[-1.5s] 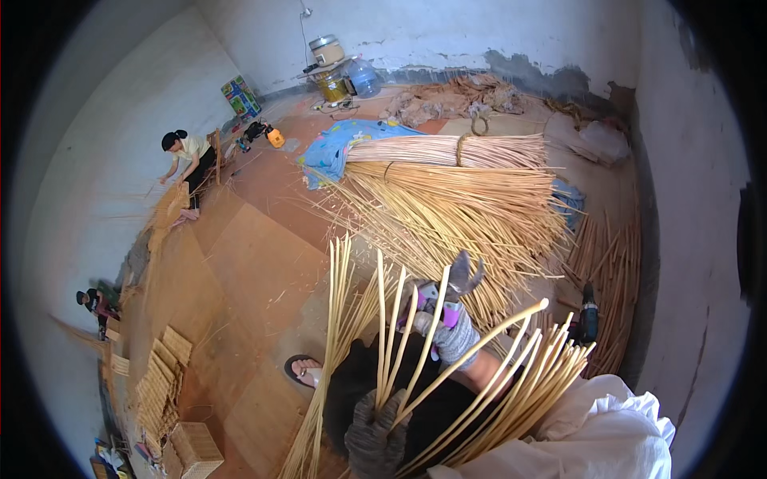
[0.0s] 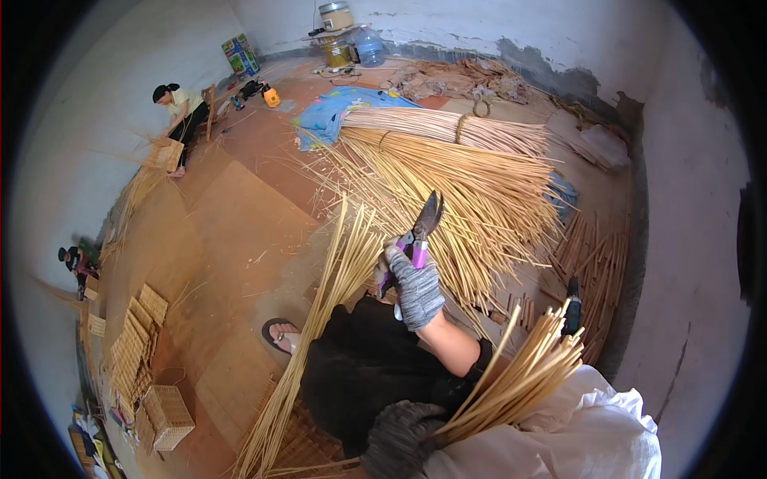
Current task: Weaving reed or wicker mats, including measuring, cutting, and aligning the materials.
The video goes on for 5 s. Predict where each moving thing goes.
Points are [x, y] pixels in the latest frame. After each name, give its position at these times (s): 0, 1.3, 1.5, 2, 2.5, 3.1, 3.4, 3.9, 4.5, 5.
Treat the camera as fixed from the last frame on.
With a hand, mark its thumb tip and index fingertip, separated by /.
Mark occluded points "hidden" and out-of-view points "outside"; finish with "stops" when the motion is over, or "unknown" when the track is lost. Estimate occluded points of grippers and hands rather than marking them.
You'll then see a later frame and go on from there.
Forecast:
purple-handled pruning shears: [417, 237] [408, 259] [403, 265] [389, 276] [405, 266] [410, 247] [388, 267] [412, 262] [419, 253] [404, 276]
small handful of reeds: [482, 389] [377, 329] [383, 329] [397, 331] [403, 340] [477, 352] [409, 309] [385, 309] [414, 327] [412, 333]
left hand: [448, 439]/[446, 421] [359, 398]/[371, 395] [364, 398]/[376, 396] [373, 402]/[386, 399] [355, 397]/[372, 398] [439, 413]/[428, 402] [404, 386]/[403, 376] [380, 375]/[385, 374] [390, 389]/[399, 381] [390, 389]/[403, 378]
right hand: [389, 250]/[388, 250] [379, 285]/[375, 266] [379, 284]/[373, 272] [371, 297]/[354, 280] [377, 297]/[370, 289] [384, 264]/[386, 267] [374, 282]/[371, 280] [387, 285]/[384, 273] [398, 275]/[395, 276] [387, 294]/[385, 292]

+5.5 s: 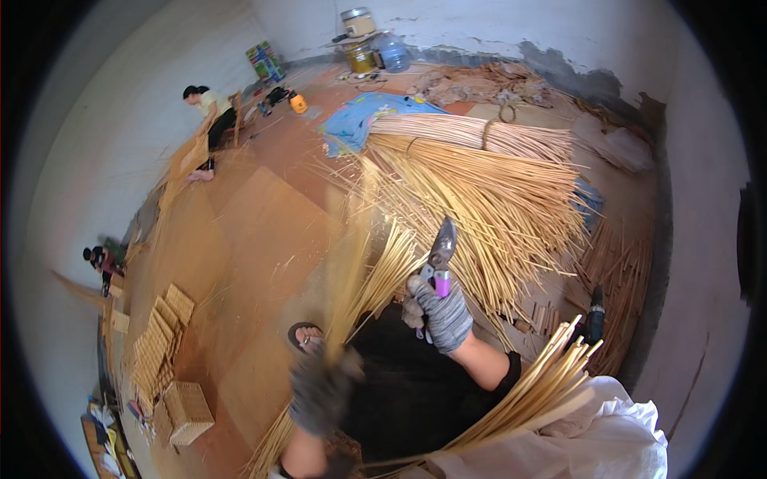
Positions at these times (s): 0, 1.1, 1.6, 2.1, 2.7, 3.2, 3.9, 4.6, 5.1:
purple-handled pruning shears: [439, 261] [446, 254] [420, 285] [450, 251] [434, 262] [442, 276] [443, 263] [436, 269] [422, 265]
small handful of reeds: [345, 287] [420, 329] [436, 335] [465, 354] [496, 372] [399, 323] [418, 326] [427, 333] [422, 341]
left hand: [347, 364]/[333, 344] [409, 394]/[418, 383] [410, 397]/[425, 387] [461, 423]/[453, 403] [458, 424]/[457, 414] [402, 388]/[410, 384] [413, 393]/[419, 385] [412, 390]/[424, 388] [419, 403]/[404, 385]
right hand: [411, 281]/[417, 289] [415, 274]/[416, 269] [391, 309]/[390, 297] [427, 259]/[428, 268] [410, 283]/[409, 282] [415, 296]/[414, 293] [416, 283]/[412, 275] [406, 287]/[409, 290] [396, 292]/[401, 300]

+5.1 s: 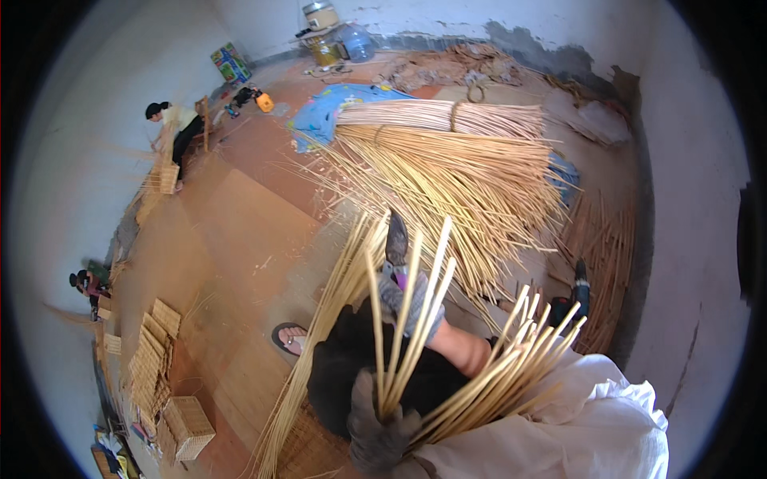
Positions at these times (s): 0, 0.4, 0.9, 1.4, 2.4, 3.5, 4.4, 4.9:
purple-handled pruning shears: [397, 255] [420, 274] [418, 302] [420, 295] [419, 251] [422, 264] [429, 255] [422, 276]
small handful of reeds: [403, 335] [347, 316] [359, 309] [384, 309] [419, 307] [422, 316] [358, 306] [352, 310]
left hand: [406, 400]/[389, 383] [383, 381]/[364, 369] [396, 369]/[369, 358] [418, 374]/[382, 364] [403, 384]/[398, 378] [404, 393]/[408, 377] [393, 383]/[374, 370] [385, 384]/[372, 374]
right hand: [372, 285]/[378, 294] [388, 294]/[389, 295] [373, 299]/[382, 283] [385, 306]/[383, 275] [399, 270]/[397, 268] [393, 278]/[388, 276] [399, 279]/[402, 282] [384, 287]/[389, 276]

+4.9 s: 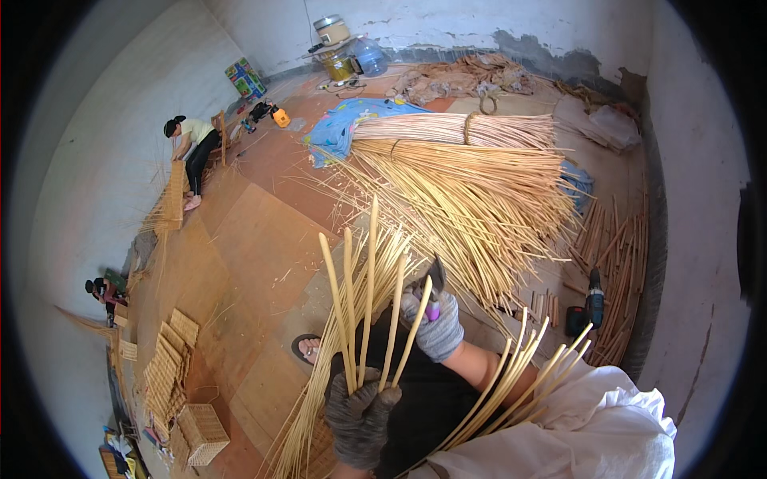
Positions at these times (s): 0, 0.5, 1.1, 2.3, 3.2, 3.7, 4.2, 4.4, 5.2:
purple-handled pruning shears: [433, 290] [429, 278] [427, 263] [432, 293] [432, 293] [437, 283] [422, 313] [426, 299] [435, 259]
small handful of reeds: [366, 323] [319, 304] [430, 355] [408, 337] [407, 340] [412, 341] [421, 343] [426, 342] [520, 367]
left hand: [397, 393]/[384, 384] [357, 373]/[338, 361] [438, 410]/[433, 403] [393, 385]/[399, 379] [403, 396]/[412, 394] [408, 400]/[418, 401] [412, 398]/[419, 393] [413, 398]/[424, 397] [474, 431]/[462, 416]
right hand: [396, 301]/[401, 291] [402, 288]/[402, 288] [405, 283]/[404, 284] [426, 303]/[421, 309] [407, 315]/[402, 309] [409, 311]/[404, 312] [395, 320]/[400, 306] [400, 320]/[400, 319] [416, 274]/[418, 281]

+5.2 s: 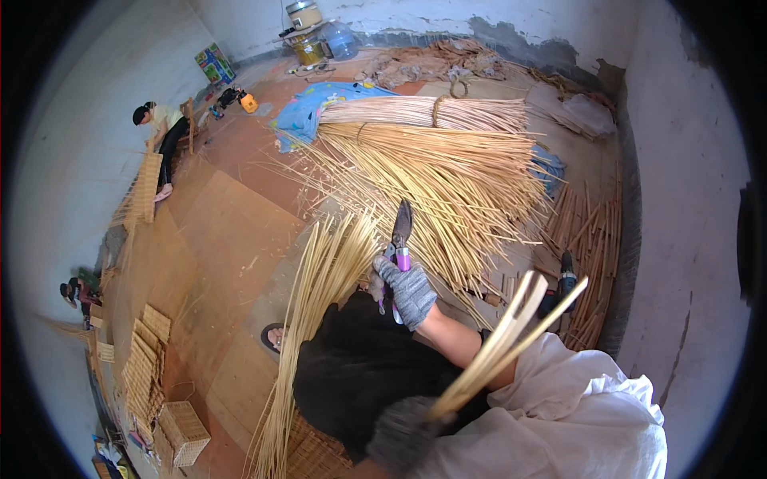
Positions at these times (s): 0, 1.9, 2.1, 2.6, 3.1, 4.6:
purple-handled pruning shears: [399, 243] [426, 267] [426, 252] [378, 311] [409, 301] hidden
small handful of reeds: [491, 353] [369, 315] [377, 311] [420, 296] [437, 295] hidden
long bundle of yellow reeds: [300, 329] [300, 329] [300, 329] [300, 329] [300, 329] [310, 312]
left hand: [447, 421]/[434, 405] [351, 376]/[353, 370] [359, 378]/[351, 367] [388, 373]/[412, 364] [411, 392]/[418, 374] [292, 366]/[282, 357]
right hand: [380, 258]/[382, 265] [389, 279]/[394, 263] [387, 273]/[392, 241] [362, 334]/[357, 324] [371, 322]/[373, 314] [361, 287]/[347, 276]

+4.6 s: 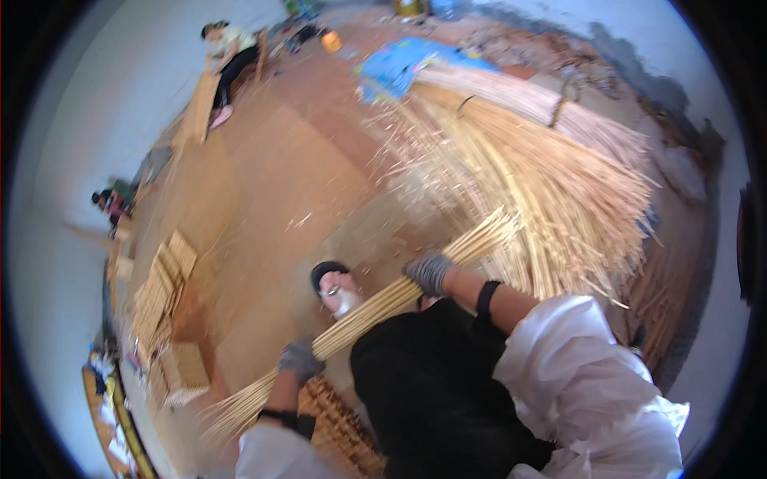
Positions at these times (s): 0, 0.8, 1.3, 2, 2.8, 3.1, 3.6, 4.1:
long bundle of yellow reeds: [366, 315] outside [360, 326] [377, 398] [386, 457] [397, 342] [447, 228] [475, 230]
right hand: [430, 294]/[417, 275] outside/[468, 478] [476, 397]/[488, 346] [478, 391]/[484, 351] [512, 423]/[515, 398] [523, 390]/[523, 362] [478, 312]/[486, 298] [514, 295]/[528, 284]

